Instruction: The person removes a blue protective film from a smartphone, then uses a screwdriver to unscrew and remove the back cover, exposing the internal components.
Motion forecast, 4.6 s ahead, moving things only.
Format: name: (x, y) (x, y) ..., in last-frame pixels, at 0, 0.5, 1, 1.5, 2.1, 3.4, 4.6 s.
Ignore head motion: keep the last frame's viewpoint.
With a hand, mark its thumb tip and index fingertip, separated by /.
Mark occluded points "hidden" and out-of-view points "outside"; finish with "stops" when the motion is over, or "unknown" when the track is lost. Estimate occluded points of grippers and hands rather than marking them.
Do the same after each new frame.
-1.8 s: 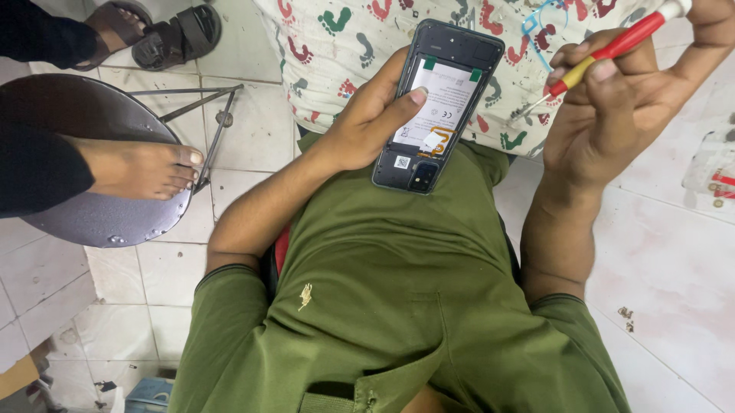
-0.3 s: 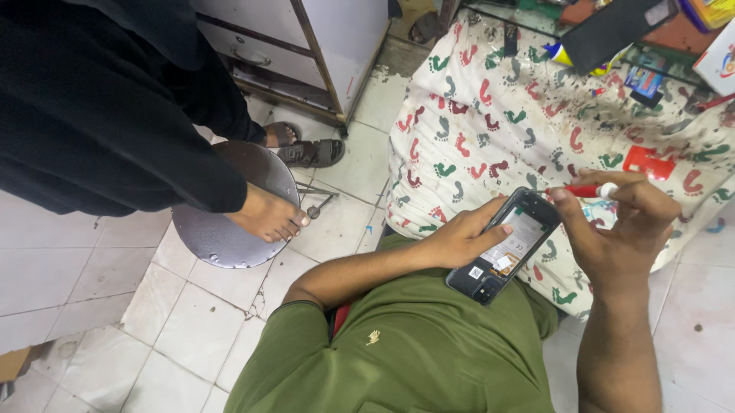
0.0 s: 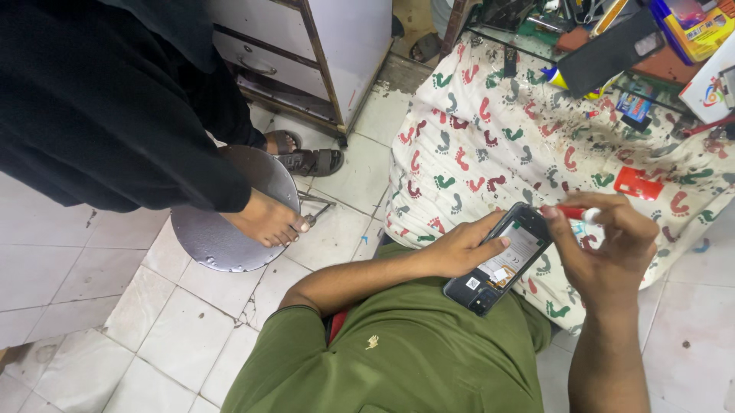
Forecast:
black smartphone with exposed battery: (500, 258) (495, 251) (454, 189) (450, 186) stops
red and yellow screwdriver: (565, 212) (565, 203) (517, 127) (509, 117) (548, 102) (535, 129) (519, 142)
left hand: (505, 242)/(518, 216) (502, 234)/(514, 205) (453, 175)/(461, 137) (446, 168)/(454, 127) (441, 162)/(456, 130) (441, 163)/(453, 133) (425, 164)/(450, 134)
right hand: (547, 221)/(598, 217) (548, 210)/(604, 209) (493, 147)/(553, 137) (497, 126)/(565, 109) (558, 90)/(623, 68) (534, 135)/(594, 135) (491, 155)/(562, 158)

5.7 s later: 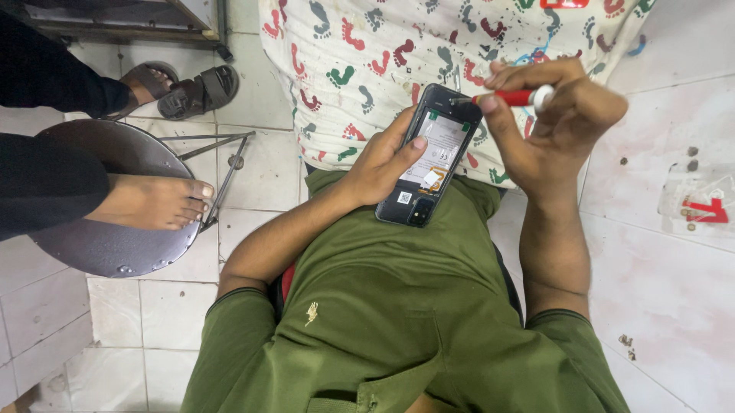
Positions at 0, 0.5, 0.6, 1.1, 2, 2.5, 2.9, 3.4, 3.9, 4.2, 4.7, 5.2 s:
red and yellow screwdriver: (505, 99) (507, 97) (500, 108) (498, 114) (519, 92) (488, 113) (486, 116) (485, 112) (488, 110) (491, 105) (505, 80) (543, 97)
left hand: (424, 139)/(436, 104) (419, 136)/(440, 105) (415, 132)/(441, 104) (408, 127)/(441, 103) (401, 124)/(433, 101) (400, 123)/(431, 98) (401, 125)/(431, 100) (400, 124)/(429, 101) (399, 123)/(428, 98) (400, 125)/(431, 100) (393, 122)/(432, 99) (386, 122)/(426, 102)
right hand: (484, 108)/(554, 102) (489, 106)/(560, 101) (489, 105)/(559, 97) (479, 109)/(552, 102) (522, 91)/(589, 82) (471, 122)/(525, 125) (475, 124)/(533, 112) (474, 122)/(534, 107) (480, 116)/(538, 103) (477, 110)/(544, 101) (519, 55)/(574, 32) (536, 91)/(610, 95)

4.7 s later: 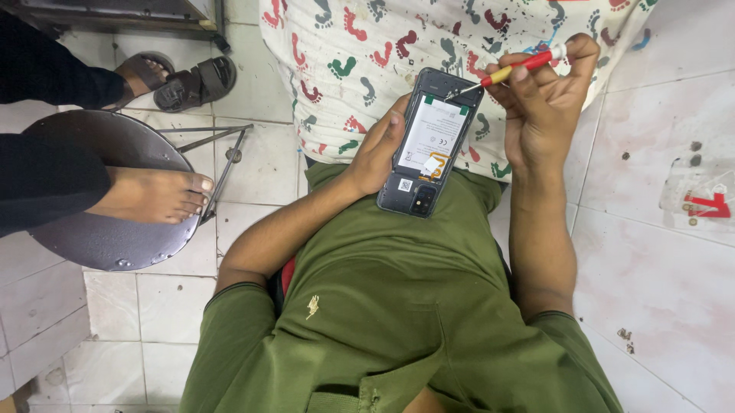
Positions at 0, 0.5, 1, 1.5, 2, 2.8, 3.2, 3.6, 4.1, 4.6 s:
red and yellow screwdriver: (509, 72) (548, 90) (548, 96) (528, 102) (535, 98) (538, 94) (527, 104) (537, 84) (579, 80) (542, 65)
right hand: (524, 47)/(581, 24) (541, 84)/(616, 87) (534, 92)/(609, 104) (508, 104)/(577, 107) (523, 95)/(593, 93) (517, 101)/(589, 97) (517, 103)/(586, 97) (520, 100)/(592, 91) (574, 77)/(666, 58) (552, 60)/(606, 16)

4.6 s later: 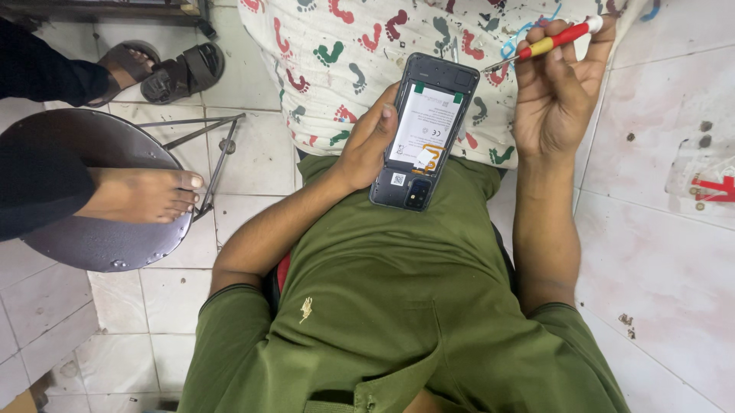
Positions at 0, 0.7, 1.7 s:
red and yellow screwdriver: (543, 46) (558, 59) (545, 60)
right hand: (554, 40)/outside (568, 54)/(637, 6) (564, 48)/(625, 6)

